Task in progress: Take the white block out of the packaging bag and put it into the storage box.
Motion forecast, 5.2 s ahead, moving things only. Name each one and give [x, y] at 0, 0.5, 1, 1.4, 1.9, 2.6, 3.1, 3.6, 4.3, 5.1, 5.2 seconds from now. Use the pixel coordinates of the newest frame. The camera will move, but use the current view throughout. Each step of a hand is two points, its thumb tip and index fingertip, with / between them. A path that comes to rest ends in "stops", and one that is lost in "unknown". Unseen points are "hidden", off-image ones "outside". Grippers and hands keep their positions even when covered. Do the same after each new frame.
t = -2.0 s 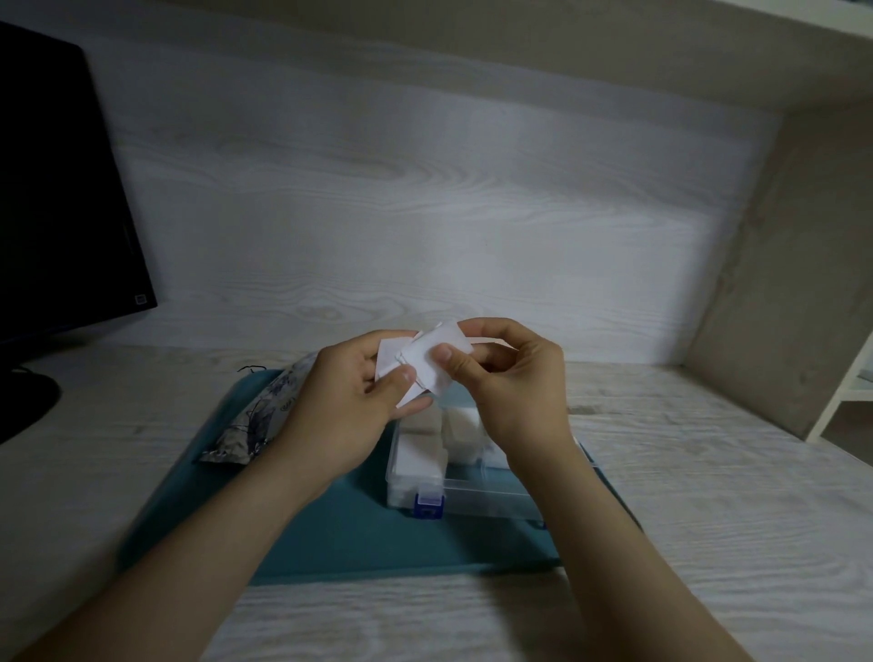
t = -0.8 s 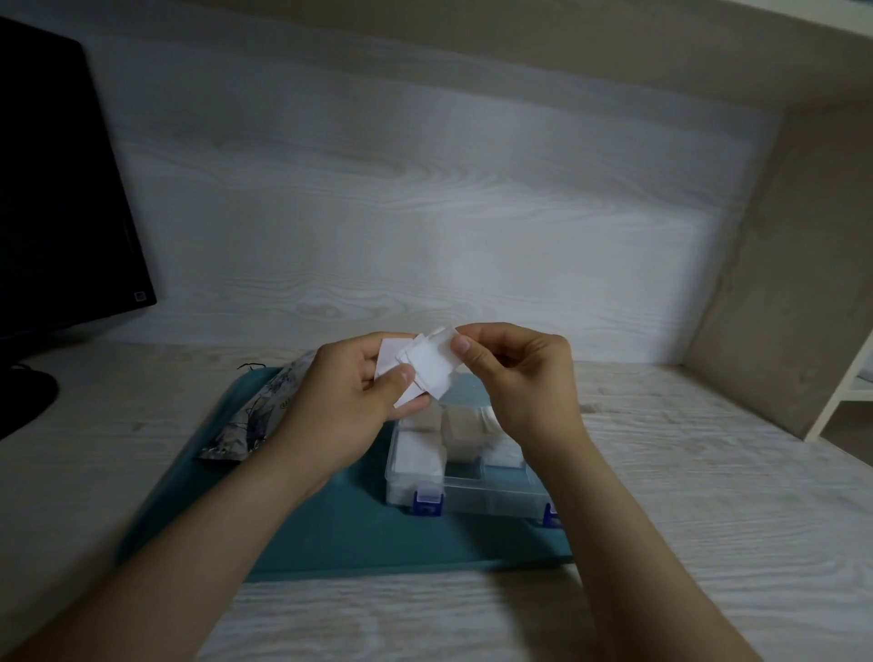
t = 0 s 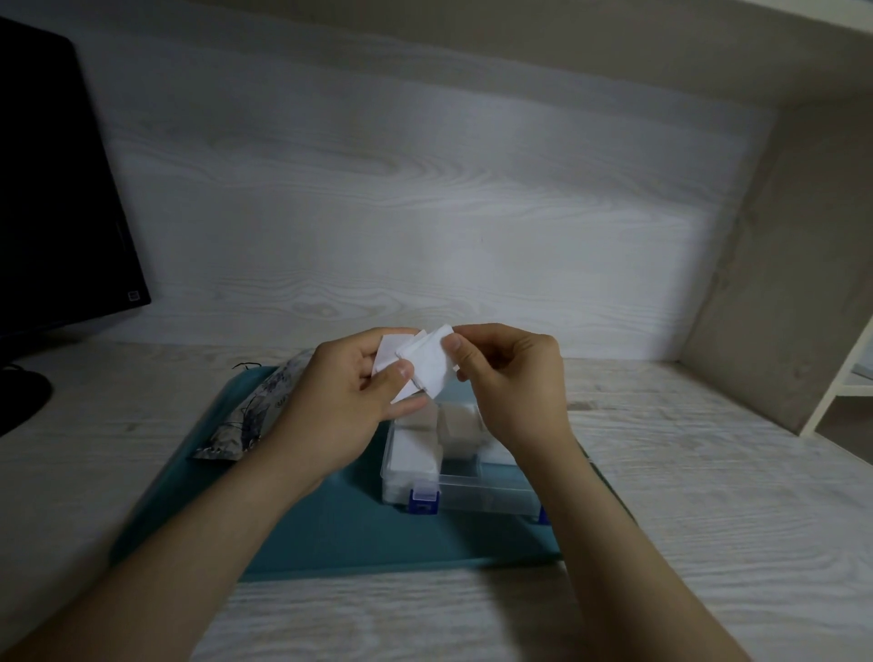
left hand: [405, 368]/[426, 336] [446, 399]/[418, 339] [429, 386]/[414, 342] [402, 375]/[417, 347] [387, 351]/[403, 326] [393, 350]/[413, 344] [390, 377]/[405, 341] [398, 357]/[407, 323] [395, 366]/[419, 332] [413, 383]/[435, 352] [406, 385]/[423, 344]
right hand: [456, 338]/[450, 331] [448, 338]/[456, 331] [445, 346]/[438, 347] [449, 347]/[443, 347] [487, 323]/[468, 310] [429, 350]/[435, 341] [450, 338]/[454, 328] [444, 355]/[442, 345] [438, 354]/[438, 347] [440, 348]/[433, 327] [436, 353]/[427, 335]

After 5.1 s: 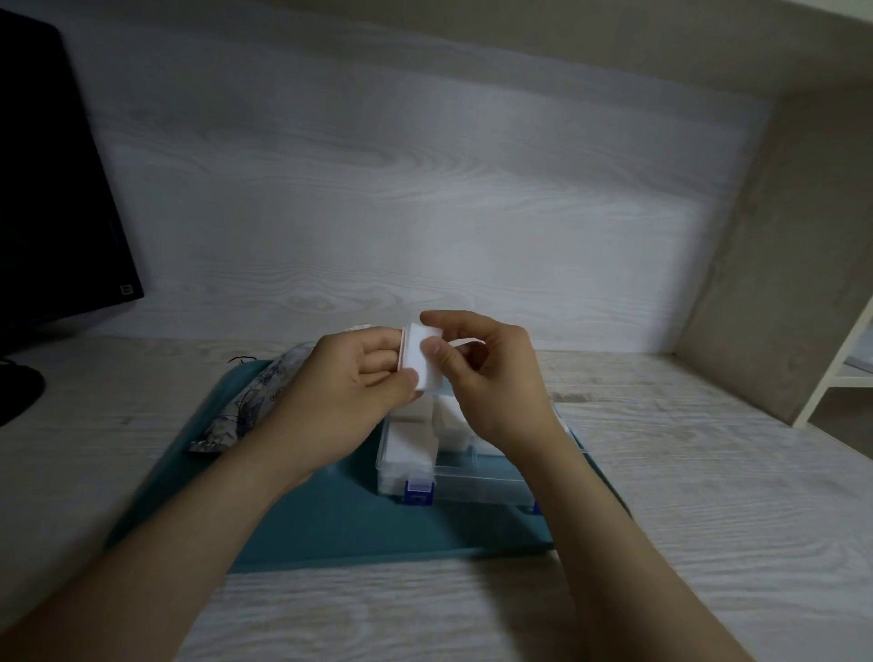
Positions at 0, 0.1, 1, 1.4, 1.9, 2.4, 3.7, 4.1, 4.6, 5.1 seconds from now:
stack of white square pads: [420, 356] [417, 359] [532, 406] hidden hidden hidden hidden hidden hidden hidden
stack of white square pads: hidden hidden hidden hidden hidden hidden hidden [378, 336] [394, 322] [379, 330]
silver foil packaging bag: [256, 401] [256, 401] [256, 401] [256, 401] [256, 401] [313, 390] [301, 383] [301, 383] [247, 393] [247, 393]
left hand: [408, 374]/[430, 344] [400, 377]/[418, 336] [500, 466]/[486, 419] [500, 470]/[481, 428] [368, 359]/[353, 313] [310, 337]/[316, 363] [349, 363]/[319, 337] [328, 378]/[306, 344] [356, 327]/[355, 311] [372, 327]/[409, 319]
right hand: [435, 340]/[427, 319] [430, 345]/[421, 327] [546, 381]/[548, 370] [545, 398]/[540, 397] [541, 398]/[541, 415] [361, 362]/[358, 361] [369, 340]/[368, 331] [384, 343]/[372, 330] [404, 344]/[409, 322] [391, 344]/[399, 345]

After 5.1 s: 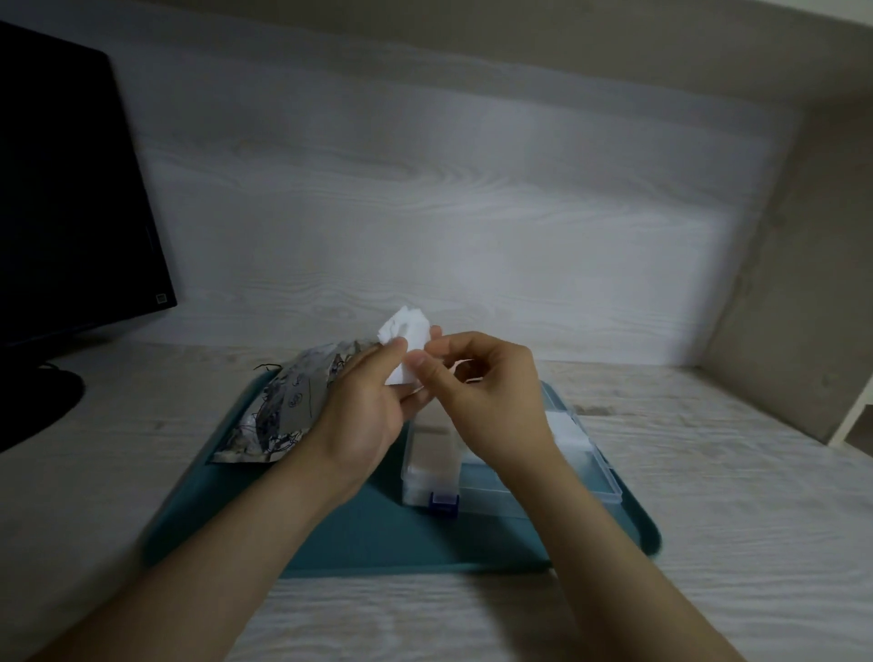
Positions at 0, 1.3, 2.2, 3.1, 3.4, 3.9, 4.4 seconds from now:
stack of white square pads: [405, 341] [415, 358] [420, 349] [420, 363] [422, 363] [425, 361] [423, 373]
left hand: [399, 338]/[435, 330] [396, 332]/[435, 342] [396, 345]/[431, 341] [399, 342]/[431, 349] [408, 343]/[439, 355] [402, 356]/[432, 353] [412, 354]/[450, 366]
right hand: [417, 355]/[425, 356] [424, 362]/[437, 369] [440, 350]/[444, 364] [427, 371]/[438, 382] [425, 369]/[442, 378] [435, 362]/[446, 364] [429, 376]/[446, 375]

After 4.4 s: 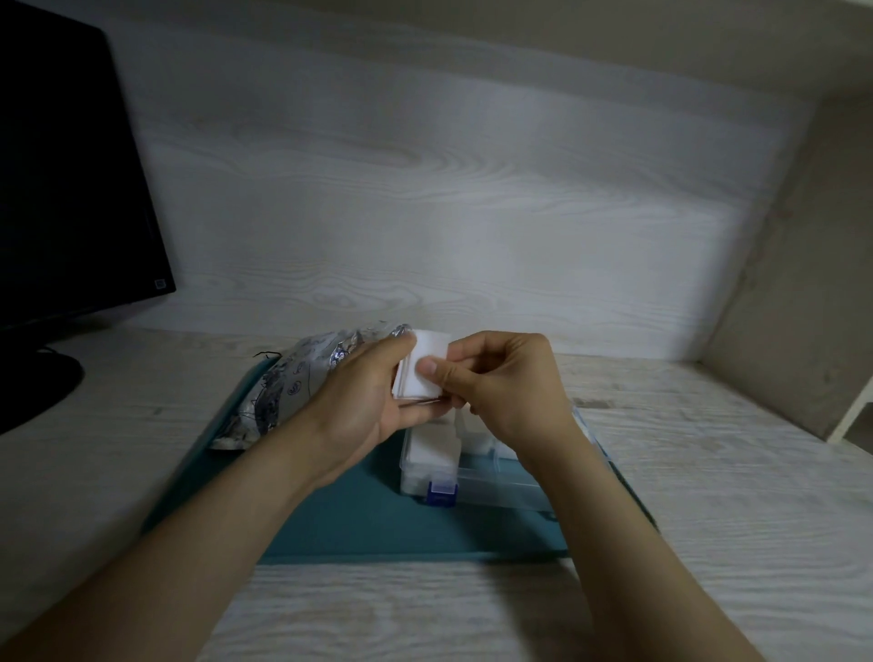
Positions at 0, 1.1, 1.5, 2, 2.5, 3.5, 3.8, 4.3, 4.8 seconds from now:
stack of white square pads: [423, 363] [518, 361] [514, 397] [477, 418] stops
silver foil packaging bag: [292, 385] [292, 385] [292, 385] [292, 385] [292, 385] [326, 378] [332, 385] stops
left hand: [412, 344]/[450, 357] [419, 381]/[440, 340] [485, 439]/[474, 394] [490, 449]/[473, 413] [435, 389]/[445, 376] [313, 331]/[323, 359] [328, 333]/[328, 354] [341, 350]/[326, 350] [347, 337]/[340, 351]
right hand: [430, 366]/[446, 366] [536, 357]/[517, 339] [521, 370]/[517, 370] [480, 374]/[480, 373] [487, 395]/[498, 427] [351, 368]/[345, 370] [366, 374]/[356, 361] [396, 352]/[387, 355] [379, 372]/[383, 386]

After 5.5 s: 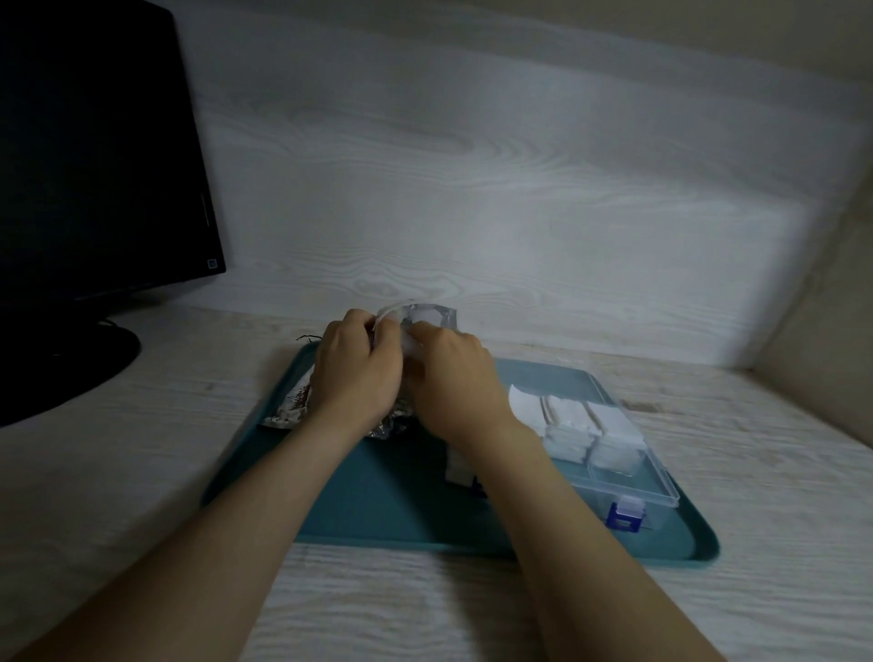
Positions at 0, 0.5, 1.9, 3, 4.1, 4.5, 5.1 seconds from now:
stack of white square pads: hidden [425, 334] [440, 326] [506, 329] [476, 346] [477, 333] [477, 348]
silver foil packaging bag: [382, 370] [380, 369] [370, 370] [348, 375] stops
left hand: [382, 313]/[383, 336] [386, 312]/[381, 329] [386, 337]/[369, 330] [474, 327]/[472, 316] [465, 330]/[467, 358] [456, 319]/[462, 333] [467, 328]/[485, 338]
right hand: [410, 365]/[407, 349] [431, 341]/[424, 326] [458, 323]/[454, 295] [504, 323]/[508, 307] [518, 329]/[510, 324] [536, 324]/[528, 320] [509, 338]/[501, 326]

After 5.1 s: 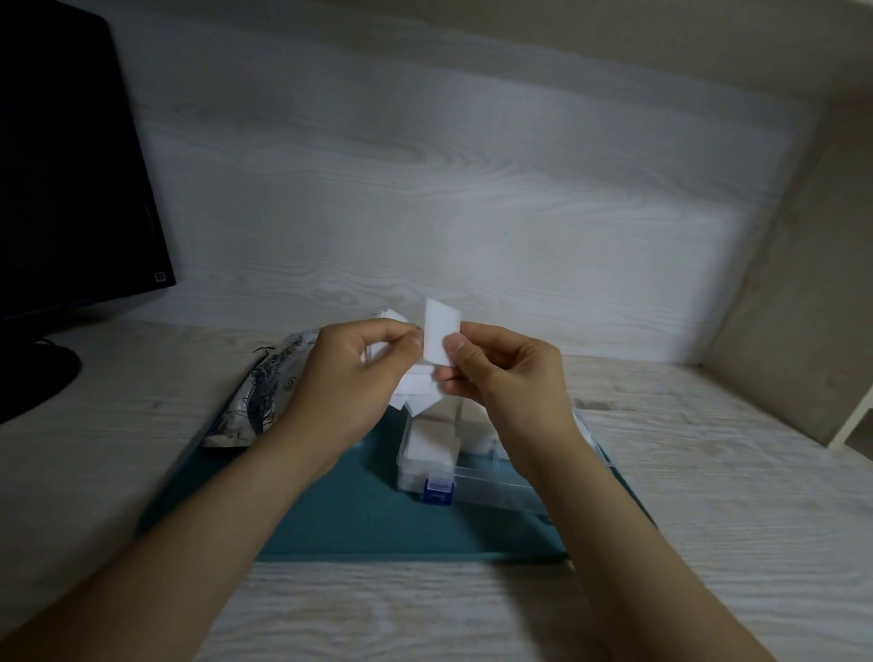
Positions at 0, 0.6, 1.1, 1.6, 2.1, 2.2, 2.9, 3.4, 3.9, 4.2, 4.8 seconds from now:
stack of white square pads: [424, 355] [417, 358] [419, 361] [431, 367] [418, 368] [415, 365] [414, 369] [415, 369] [427, 359] stops
left hand: [414, 336]/[432, 346] [438, 340]/[436, 340] [428, 352]/[431, 352] [414, 392]/[433, 327] [426, 402]/[433, 321] [420, 394]/[426, 315] [419, 403]/[436, 321] [415, 396]/[439, 321] [397, 363]/[424, 314] [395, 369]/[418, 318] [420, 395]/[431, 333]
right hand: [456, 344]/[449, 333] [454, 346]/[427, 345] [457, 349]/[435, 343] [472, 346]/[442, 346] [434, 361]/[421, 337] [433, 365]/[425, 344] [439, 369]/[426, 360] [430, 374]/[435, 360] [447, 358]/[453, 352] [460, 363]/[457, 343] [438, 365]/[449, 348]

